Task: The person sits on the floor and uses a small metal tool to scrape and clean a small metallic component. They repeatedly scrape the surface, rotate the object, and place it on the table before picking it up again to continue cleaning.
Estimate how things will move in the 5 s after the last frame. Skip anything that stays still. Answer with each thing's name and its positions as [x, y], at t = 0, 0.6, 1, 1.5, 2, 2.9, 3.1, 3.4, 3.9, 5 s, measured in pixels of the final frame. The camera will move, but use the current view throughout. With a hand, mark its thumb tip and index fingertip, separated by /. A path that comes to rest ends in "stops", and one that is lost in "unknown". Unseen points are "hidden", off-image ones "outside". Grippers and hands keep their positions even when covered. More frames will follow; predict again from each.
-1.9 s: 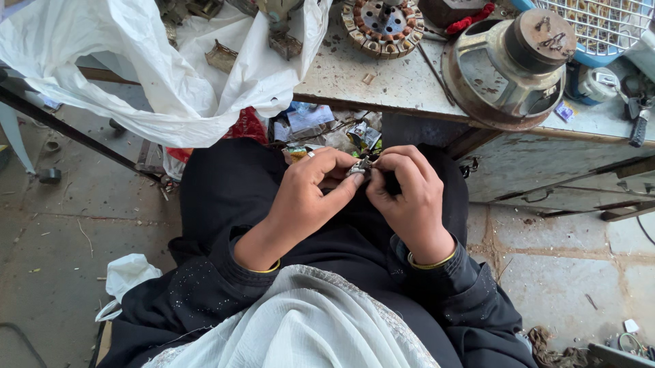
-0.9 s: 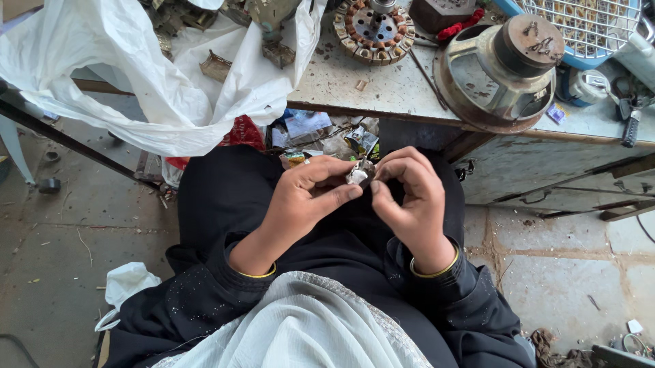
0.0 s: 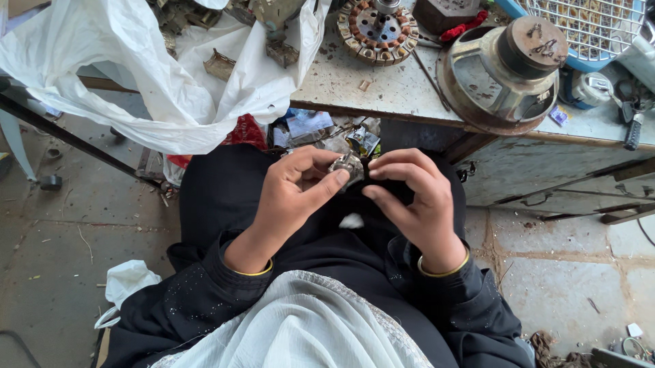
small metal component: [348, 169] [346, 167] [350, 171] [309, 183] [306, 173] [300, 176] [300, 175] [306, 177] [306, 171] [338, 176]
small purple packet: [559, 117] [559, 117] [559, 117] [559, 117] outside outside outside outside [585, 117] [606, 125]
left hand: [344, 176]/[344, 166] [347, 179]/[339, 171] [343, 181]/[339, 172] [311, 180]/[311, 171] [308, 172]/[305, 164] [301, 174]/[298, 165] [300, 173]/[297, 166] [304, 175]/[302, 164] [304, 169]/[302, 161] [327, 186]/[328, 164]
right hand: [370, 188]/[376, 175] [358, 173]/[361, 162] [363, 181]/[372, 170] [519, 138]/[532, 134] [557, 140]/[557, 118] outside outside outside [583, 124]/[584, 122] [357, 184]/[362, 171]

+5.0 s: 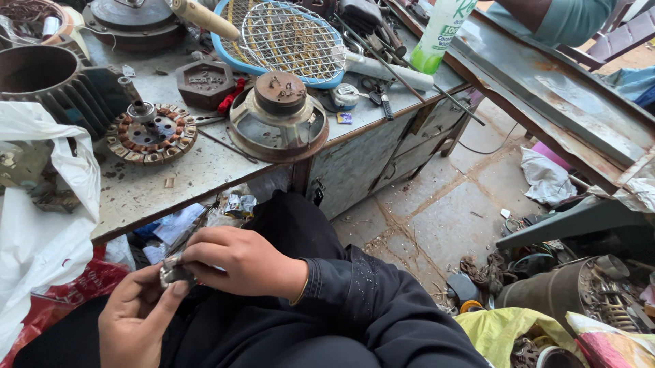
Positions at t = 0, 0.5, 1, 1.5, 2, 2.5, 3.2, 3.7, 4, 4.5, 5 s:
small metal component: [176, 273] [177, 266] [176, 270] [177, 261] [175, 260] [175, 263] [167, 264] [172, 265] [169, 264] [171, 265] [182, 259]
left hand: [179, 285]/[171, 266] [183, 277]/[171, 259] [181, 273]/[175, 261] [186, 273]/[170, 256] [182, 272]/[169, 254] [185, 277]/[171, 257] [175, 275]/[165, 258] [178, 280]/[169, 260] [177, 278]/[165, 259] [182, 280]/[164, 260] [186, 271]/[176, 253]
right hand: [189, 272]/[185, 259] [191, 266]/[180, 249] [189, 272]/[191, 263] [188, 262]/[186, 249] [187, 262]/[186, 247] [187, 264]/[186, 254] [188, 276]/[179, 257] [190, 271]/[183, 256] [185, 270]/[179, 257] [181, 266]/[181, 256] [193, 258]/[192, 246]

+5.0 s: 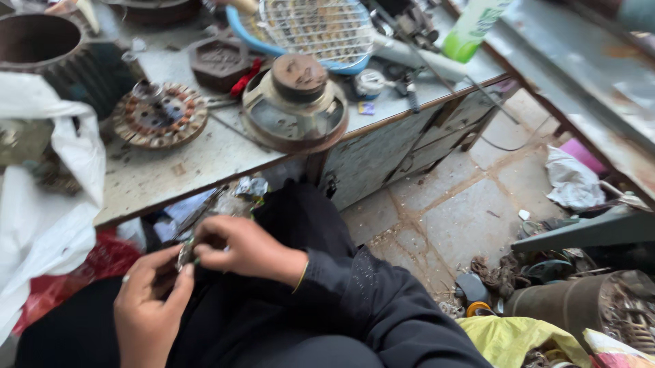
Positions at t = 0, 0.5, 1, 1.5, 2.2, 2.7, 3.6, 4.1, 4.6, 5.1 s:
small metal component: [186, 254] [180, 256] [184, 256] [191, 257] [175, 250] [189, 248] [181, 259] [176, 268] [180, 251] [183, 249]
left hand: [190, 266]/[179, 247] [182, 267]/[174, 252] [185, 260]/[178, 251] [191, 262]/[183, 252] [184, 261]/[169, 242] [201, 263]/[186, 243] [189, 267]/[180, 256] [184, 269]/[180, 263] [188, 260]/[183, 253] [192, 257]/[187, 245]
right hand: [197, 253]/[197, 240] [198, 250]/[192, 242] [202, 239]/[192, 246] [205, 241]/[196, 248] [193, 251]/[189, 236] [200, 250]/[197, 240] [201, 263]/[199, 252] [189, 280]/[189, 259] [191, 256]/[192, 251] [194, 244]/[200, 237]

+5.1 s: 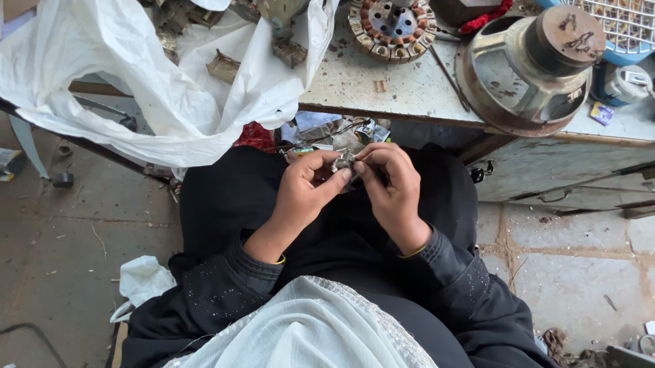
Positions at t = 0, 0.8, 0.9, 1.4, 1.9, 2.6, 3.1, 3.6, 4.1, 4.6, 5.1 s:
small metal component: [345, 164] [357, 221] [356, 223] [365, 229] [383, 240] [377, 230] [369, 224] [355, 211] [350, 216] [353, 218] [364, 203]
left hand: [347, 174]/[346, 161] [352, 224]/[349, 222] [353, 227]/[350, 227] [358, 228]/[356, 232] [379, 246]/[376, 248] [369, 227]/[387, 214] [365, 226]/[380, 208] [342, 220]/[352, 199] [337, 217]/[342, 196] [335, 217]/[343, 196] [356, 220]/[360, 178]
right hand: [357, 164]/[368, 162] [356, 223]/[371, 231] [355, 225]/[373, 236] [368, 227]/[389, 229] [385, 244]/[405, 241] [390, 241]/[391, 230] [381, 234]/[384, 223] [373, 230]/[375, 215] [378, 232]/[374, 220] [379, 236]/[380, 223] [377, 219]/[382, 207]

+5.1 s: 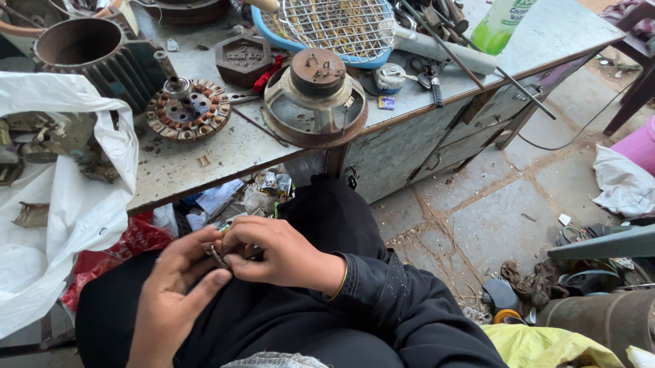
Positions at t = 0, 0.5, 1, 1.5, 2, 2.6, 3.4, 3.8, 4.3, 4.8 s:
small metal component: [218, 255] [225, 248] [225, 251] [218, 264] [213, 266] [210, 260] [217, 263] [220, 269] [214, 281] [220, 266]
left hand: [223, 272]/[211, 235] [226, 260]/[219, 231] [220, 265]/[221, 233] [203, 266]/[223, 241] [204, 283]/[213, 240] [213, 271]/[209, 236] [217, 266]/[203, 265] [216, 270]/[203, 268] [224, 288]/[213, 297] [226, 280]/[221, 281]
right hand: [231, 262]/[229, 250] [230, 257]/[229, 243] [235, 253]/[230, 245] [231, 245]/[223, 237] [223, 260]/[212, 249] [227, 253]/[225, 246] [233, 256]/[227, 247] [231, 263]/[236, 257] [236, 273]/[235, 255] [245, 269]/[237, 258]

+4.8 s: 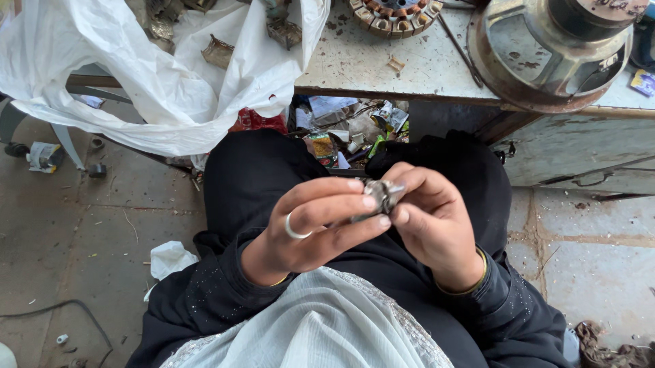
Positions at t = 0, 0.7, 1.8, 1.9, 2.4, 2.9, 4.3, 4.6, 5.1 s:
small metal component: [381, 196] [379, 188] [385, 211] [387, 219] [381, 242] [372, 251] [349, 136] [340, 124] [334, 130]
left hand: [380, 213]/[389, 217] [371, 193]/[371, 184] [376, 216]/[383, 219] [377, 222]/[385, 227] [378, 239]/[382, 244] [369, 247]/[370, 257] [347, 141]/[349, 124] [338, 135]/[336, 108] [334, 141]/[321, 129]
right hand: [400, 212]/[396, 195] [401, 192]/[410, 178] [399, 218]/[397, 207] [403, 228]/[400, 216] [402, 246]/[397, 236] [399, 261]/[389, 253] [459, 66]/[461, 51] [460, 47]/[471, 44] [443, 142]/[438, 113]

